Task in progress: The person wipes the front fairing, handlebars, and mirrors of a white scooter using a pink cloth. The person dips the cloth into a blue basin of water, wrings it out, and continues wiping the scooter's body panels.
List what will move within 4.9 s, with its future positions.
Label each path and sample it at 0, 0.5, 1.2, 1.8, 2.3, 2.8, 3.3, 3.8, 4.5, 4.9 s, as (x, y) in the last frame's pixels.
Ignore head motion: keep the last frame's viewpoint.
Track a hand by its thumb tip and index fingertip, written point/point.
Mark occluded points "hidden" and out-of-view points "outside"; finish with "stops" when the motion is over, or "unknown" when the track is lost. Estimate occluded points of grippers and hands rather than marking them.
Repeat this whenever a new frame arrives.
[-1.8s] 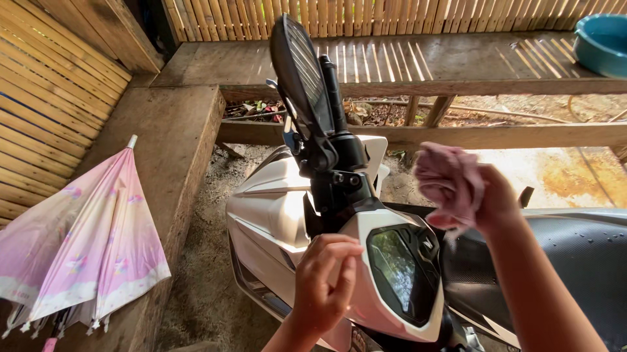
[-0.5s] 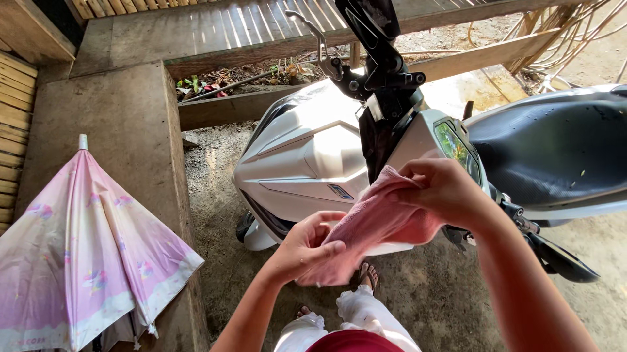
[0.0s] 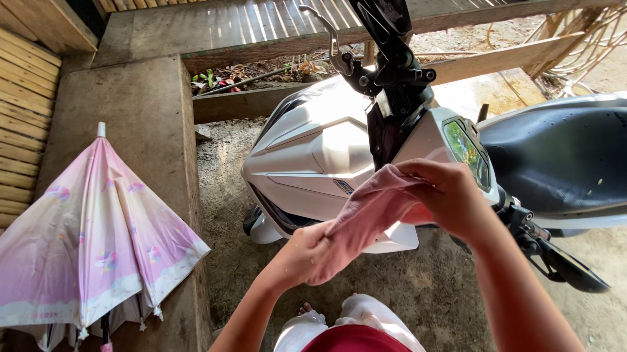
pink cloth: (368, 215) (330, 242) (349, 208) (351, 190) (343, 133) (351, 152) (350, 138) (357, 135) (346, 138) (346, 137)
left hand: (329, 237)/(346, 224) (305, 223)/(326, 216) (355, 246)/(345, 233) (372, 212)/(375, 194) (373, 144)/(375, 129) (365, 175)/(374, 166) (371, 155)/(376, 134) (380, 149)/(381, 139) (376, 151)/(371, 146) (374, 147)/(374, 136)
right hand: (403, 186)/(393, 174) (363, 274)/(361, 240) (350, 236)/(364, 196) (416, 212)/(421, 199) (504, 179)/(507, 171) (499, 161)/(492, 154) (500, 166)/(492, 160) (490, 160)/(484, 156) (484, 156)/(476, 153) (480, 155)/(472, 156)

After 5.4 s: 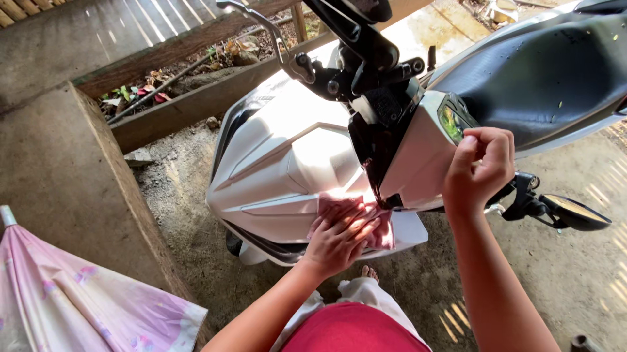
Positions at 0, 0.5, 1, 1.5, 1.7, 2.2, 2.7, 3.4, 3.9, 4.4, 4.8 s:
pink cloth: (353, 219) (321, 162) (372, 232) (375, 249) (390, 252) (352, 241) (289, 235) (372, 238) (329, 239) (291, 233) (399, 233)
left hand: (365, 243)/(377, 225) (355, 166)/(353, 148) (389, 259)/(399, 244) (322, 269)/(329, 261) (315, 303)/(321, 295) (294, 300)/(300, 291) (251, 297)/(258, 289) (271, 293)/(278, 285) (272, 296)/(279, 287) (261, 305)/(268, 297) (300, 279)/(308, 272)
right hand: (473, 137)/(467, 137) (464, 159)/(461, 156) (423, 231)/(421, 229) (383, 266)/(371, 240) (407, 265)/(394, 244) (348, 271)/(335, 229) (276, 264)/(261, 230) (373, 250)/(348, 252) (331, 248)/(304, 245) (283, 249)/(262, 240) (401, 243)/(380, 240)

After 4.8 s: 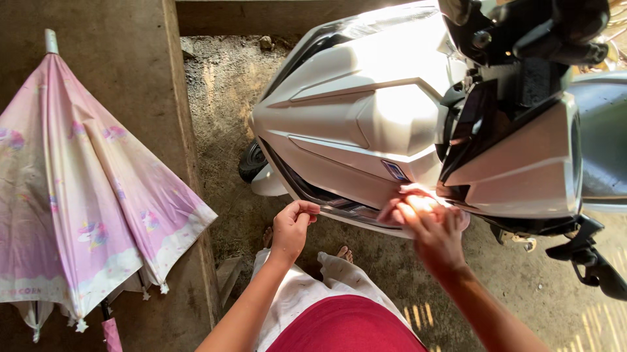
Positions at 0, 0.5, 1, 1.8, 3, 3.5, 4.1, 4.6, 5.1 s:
pink cloth: (421, 208) (370, 194) (300, 156) (310, 174) (348, 209) (425, 230) (312, 199) (275, 139) (298, 195)
left hand: (306, 212)/(316, 210) (293, 222)/(302, 219) (254, 225)/(261, 220) (246, 219)/(254, 214) (304, 257)/(313, 253) (312, 272)/(321, 268) (268, 245)/(277, 239) (226, 258)/(234, 252) (272, 243)/(281, 239)
right hand: (418, 219)/(400, 208) (363, 205)/(348, 183) (290, 177)/(278, 148) (302, 191)/(288, 167) (355, 224)/(325, 209) (418, 244)/(399, 232) (308, 209)/(296, 187) (270, 152)/(261, 134) (293, 211)/(275, 189)

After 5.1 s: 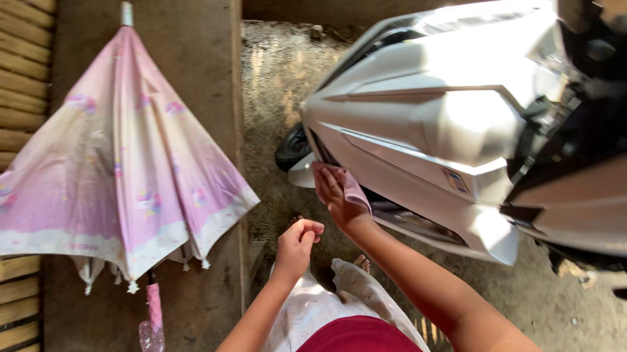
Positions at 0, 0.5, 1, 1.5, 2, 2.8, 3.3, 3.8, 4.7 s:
pink cloth: (340, 187) (454, 229) (464, 219) (367, 175) (331, 143) (360, 162) (339, 141) (440, 159) (448, 112)
left hand: (311, 232)/(320, 229) (356, 256)/(365, 255) (364, 250)/(373, 247) (318, 218)/(326, 215) (285, 211)/(293, 208) (284, 200)/(292, 197) (297, 197)/(305, 194) (373, 187)/(378, 184) (480, 129)/(481, 87)
right hand: (332, 202)/(317, 179) (452, 240)/(424, 239) (456, 239)/(438, 217) (358, 192)/(347, 165) (318, 158)/(308, 134) (350, 177)/(339, 151) (341, 159)/(328, 137) (424, 178)/(428, 149) (485, 224)/(481, 211)

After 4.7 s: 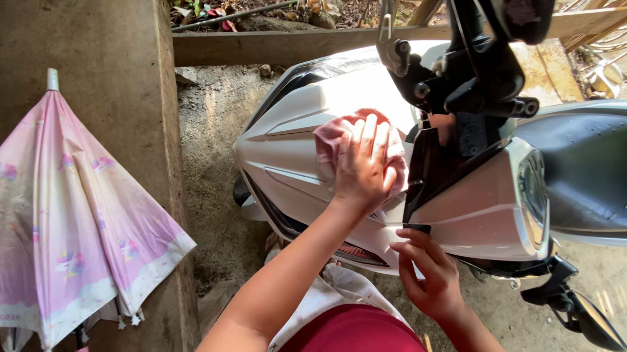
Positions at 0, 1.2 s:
pink cloth: (359, 152) (273, 157)
left hand: (391, 164)/(382, 127) (287, 160)/(286, 146)
right hand: (405, 257)/(398, 245) (344, 218)/(339, 203)

